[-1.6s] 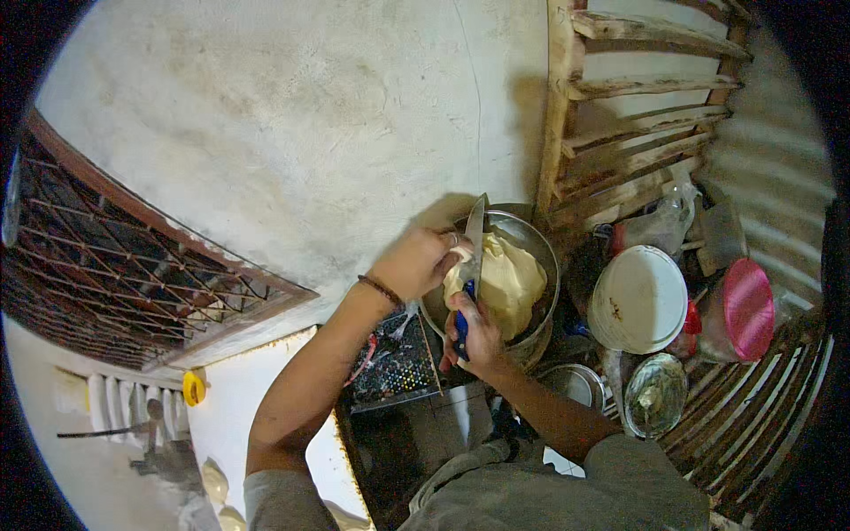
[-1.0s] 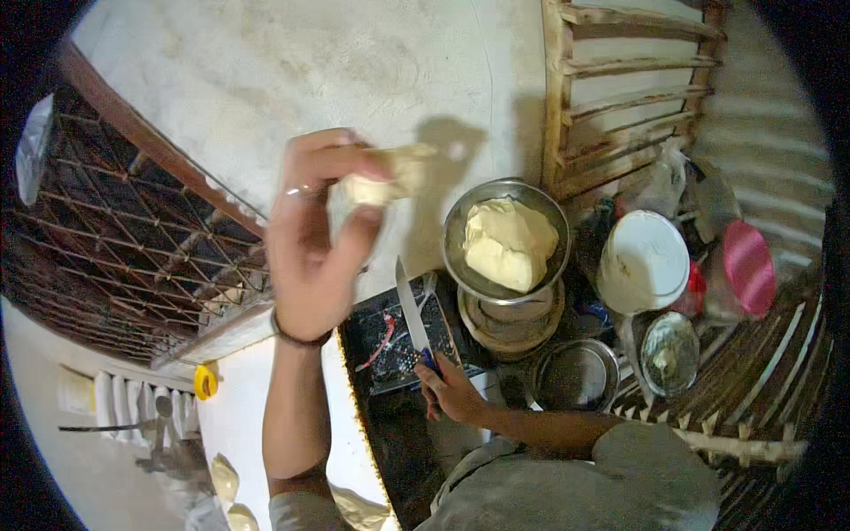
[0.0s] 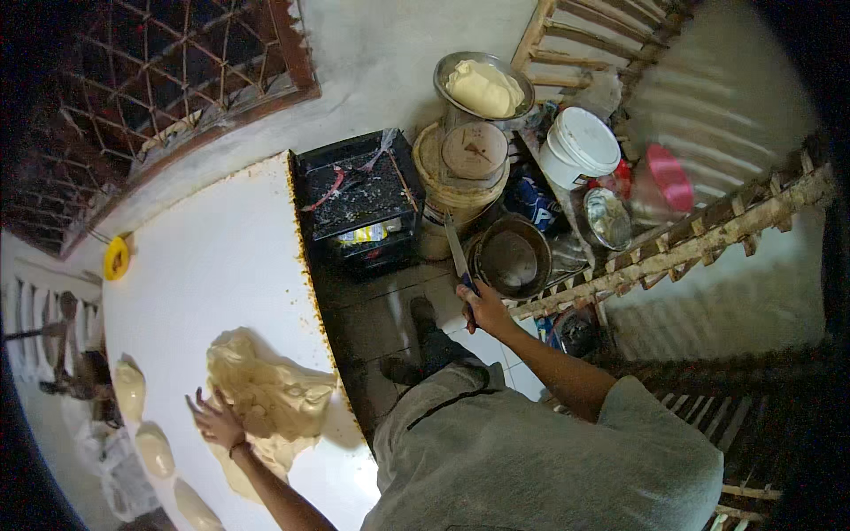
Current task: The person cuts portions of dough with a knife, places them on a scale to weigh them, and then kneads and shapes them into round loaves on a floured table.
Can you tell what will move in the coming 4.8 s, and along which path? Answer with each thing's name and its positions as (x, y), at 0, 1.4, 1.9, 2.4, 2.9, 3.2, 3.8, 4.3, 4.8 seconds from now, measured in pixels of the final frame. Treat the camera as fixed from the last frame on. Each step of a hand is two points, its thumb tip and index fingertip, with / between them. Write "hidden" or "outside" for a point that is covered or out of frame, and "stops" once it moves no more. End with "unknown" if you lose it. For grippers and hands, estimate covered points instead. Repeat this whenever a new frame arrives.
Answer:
blue-handled knife: (461, 265) (454, 162) (508, 114) (473, 78) (367, 258) (324, 287) (273, 279) stops
portion of dough: (483, 89) (483, 89) (484, 84) (500, 73) (473, 85) (473, 85) (473, 85) (477, 100) (490, 83)
left hand: (213, 389)/(197, 391) (337, 206)/(339, 199) (486, 88)/(486, 84) (493, 72)/(494, 68) (189, 326)/(155, 326) (275, 413)/(246, 406) (188, 380)/(182, 375) (432, 104)/(423, 109) (430, 103)/(421, 91)
right hand: (457, 294)/(456, 291) (448, 190)/(446, 188) (505, 136)/(497, 147) (464, 114)/(453, 123) (375, 285)/(380, 288) (335, 310)/(341, 301) (331, 258)/(327, 240) (443, 75)/(460, 73) (495, 69)/(492, 53)

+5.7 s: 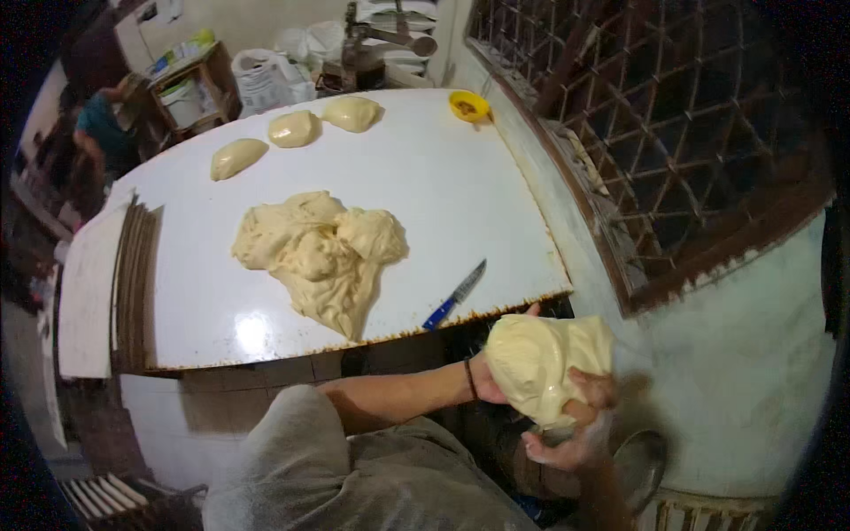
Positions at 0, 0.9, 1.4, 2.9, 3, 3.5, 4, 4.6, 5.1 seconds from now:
blue-handled knife: (454, 295) (454, 295) (452, 286) (270, 276) (268, 279) (320, 358) (417, 272) (444, 267) (444, 267)
portion of dough: (547, 364) (189, 172) stops
portion of dough: hidden hidden hidden (238, 302) (231, 307) (168, 348) (204, 360) (555, 507) (655, 483)
large lumpy mass of dough: (320, 255) (320, 255) (327, 260) (335, 269) stops
left hand: (526, 306)/(572, 342) (188, 175)/(180, 185) (288, 207)/(285, 216) (245, 339)/(241, 325) (229, 343)/(229, 330) (154, 352)/(164, 344) (192, 410)/(206, 383) (519, 381)/(532, 337) (450, 383)/(453, 367)
right hand: (524, 437)/(561, 407) (478, 365)/(486, 361) (448, 315)/(448, 322) (273, 290)/(291, 301) (270, 299)/(289, 307) (327, 383)/(339, 382) (389, 312)/(404, 300) (591, 491)/(587, 472) (690, 496)/(690, 486)

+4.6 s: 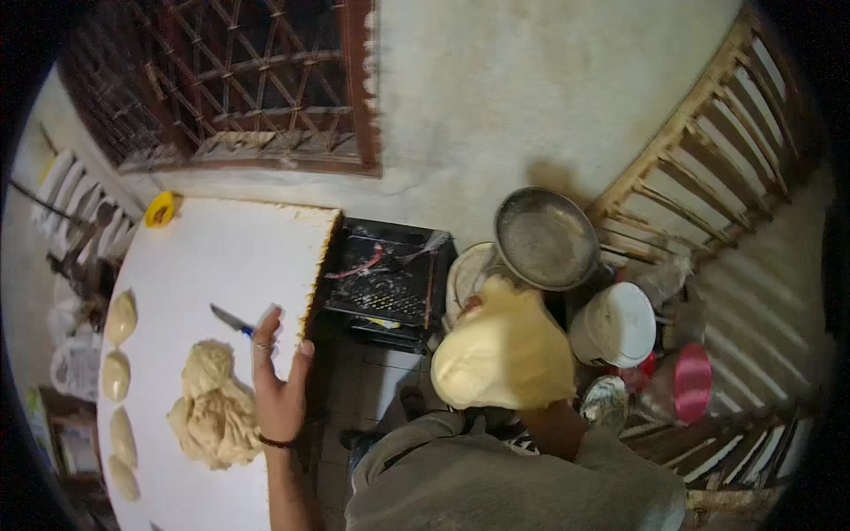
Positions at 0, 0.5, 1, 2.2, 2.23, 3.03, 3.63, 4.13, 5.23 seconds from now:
blue-handled knife: (236, 323) (236, 323) (236, 323) (231, 327) (231, 322) (228, 305) (605, 313) (609, 297) (516, 257)
portion of dough: (505, 352) (574, 217) (545, 235) (553, 243) (553, 243) (553, 243) (564, 237) (559, 244) (554, 242)
large lumpy mass of dough: (212, 409) (212, 409) (212, 409) (230, 407) (232, 411) (215, 398) hidden hidden hidden
left hand: (302, 347)/(271, 313) (322, 384)/(316, 370) (303, 409)/(299, 400) (190, 394)/(174, 391) (190, 393)/(174, 389) (187, 414)/(186, 404) (538, 270)/(570, 267) (569, 244)/(570, 236) (618, 184)/(621, 164)
right hand: (514, 305)/(493, 296) (618, 185)/(607, 179) (544, 264)/(567, 219) (272, 344)/(274, 316) (273, 345)/(276, 319) (247, 326)/(252, 316) (565, 344)/(555, 346) (576, 320)/(559, 323) (497, 257)/(476, 273)

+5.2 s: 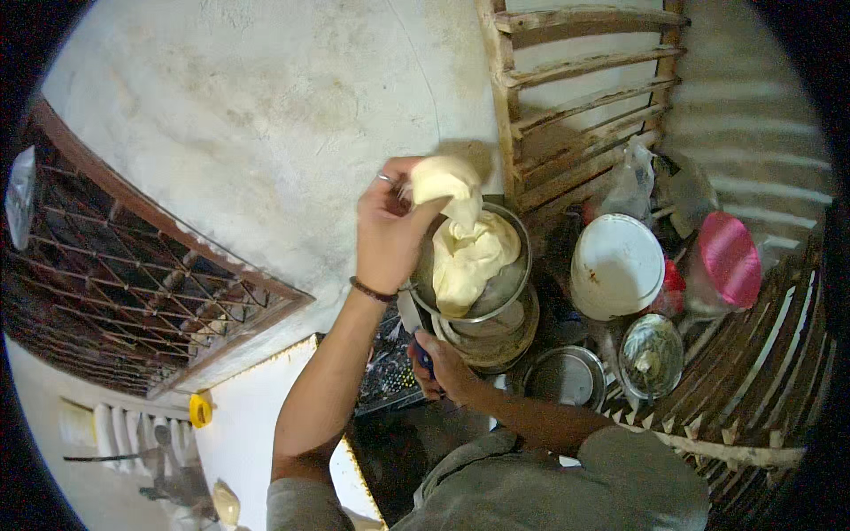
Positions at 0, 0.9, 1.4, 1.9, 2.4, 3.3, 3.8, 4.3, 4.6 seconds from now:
blue-handled knife: (416, 335) (413, 488) (473, 421) (513, 302) (469, 290) (400, 345) (416, 469) (441, 460) (525, 399)
left hand: (442, 200)/(430, 174) (328, 518)/(306, 509) (324, 444)/(319, 426) (465, 261)/(455, 246) (455, 238)/(461, 231) (108, 461)/(89, 434) outside/(305, 525) (300, 501)/(281, 494) (310, 467)/(290, 463)
right hand: (419, 325)/(412, 350) (421, 500)/(426, 511) (475, 436)/(470, 448) (511, 322)/(497, 338) (471, 301)/(457, 323) (408, 374)/(402, 390) (422, 482)/(424, 492) (440, 481)/(440, 488) (528, 408)/(512, 420)

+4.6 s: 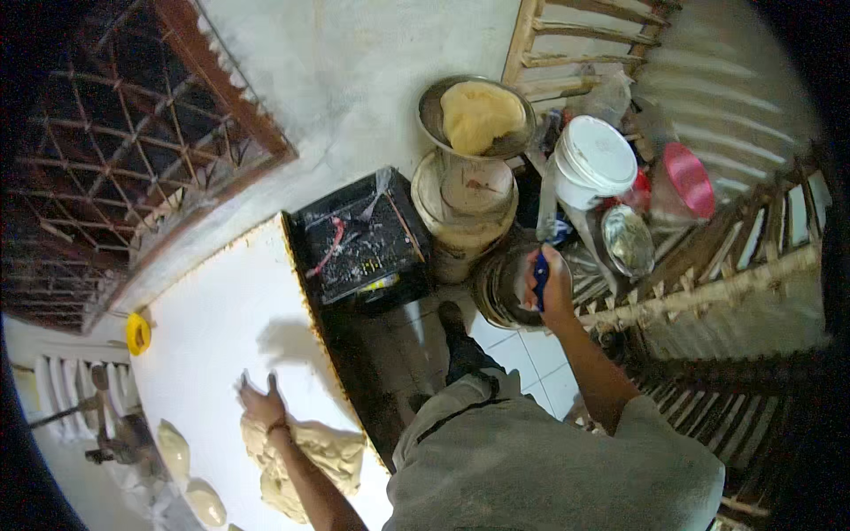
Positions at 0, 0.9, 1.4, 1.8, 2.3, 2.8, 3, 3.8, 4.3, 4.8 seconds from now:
blue-handled knife: (545, 239) (542, 134) (530, 137) (516, 144) (453, 181) (443, 310) (442, 358) (447, 382) (384, 387) (335, 477)
left hand: (277, 370)/(252, 368) (499, 129)/(478, 99) (500, 106)/(502, 101) (501, 86)/(498, 83) (510, 44)/(517, 32) (161, 448)/(147, 434) (263, 456)/(253, 448) (296, 473)/(282, 468) (317, 474)/(298, 472) (317, 506)/(315, 504)
right hand: (549, 248)/(530, 265) (547, 153)/(529, 166) (539, 147)/(519, 164) (521, 134)/(505, 151) (457, 149)/(442, 173) (456, 333)/(452, 353) (453, 376)/(453, 393) (461, 396)/(460, 412) (401, 405)/(416, 414) (352, 475)/(373, 480)

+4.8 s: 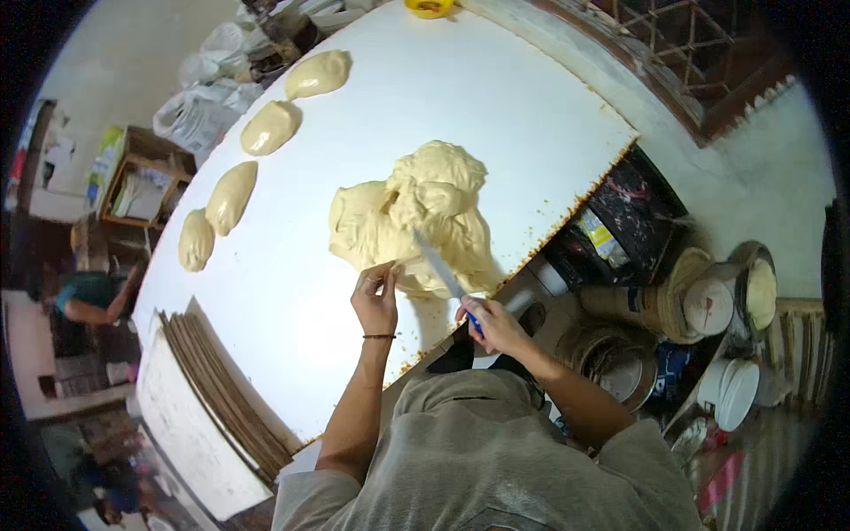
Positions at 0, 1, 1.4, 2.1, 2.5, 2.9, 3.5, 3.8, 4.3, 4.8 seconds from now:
blue-handled knife: (446, 279) (530, 181) (530, 181) (530, 181) (530, 181) (530, 181) (530, 181) (530, 181) (530, 181) (525, 173)
portion of dough: (760, 292) (760, 292) (760, 292) (743, 300) (768, 317) (811, 321) (631, 195) (492, 223) (338, 31) (359, 83)
left hand: (390, 270)/(388, 266) (513, 292)/(517, 277) (655, 286)/(656, 276) (740, 262)/(739, 250) (734, 261)/(735, 247) (764, 266)/(753, 251) (588, 187)/(623, 160) (382, 244)/(409, 198) (296, 44)/(271, 43) (374, 177)/(364, 170)
right hand: (464, 299)/(458, 322) (548, 282)/(538, 269) (772, 315)/(778, 308) (745, 281)/(754, 270) (785, 315)/(793, 312) unknown

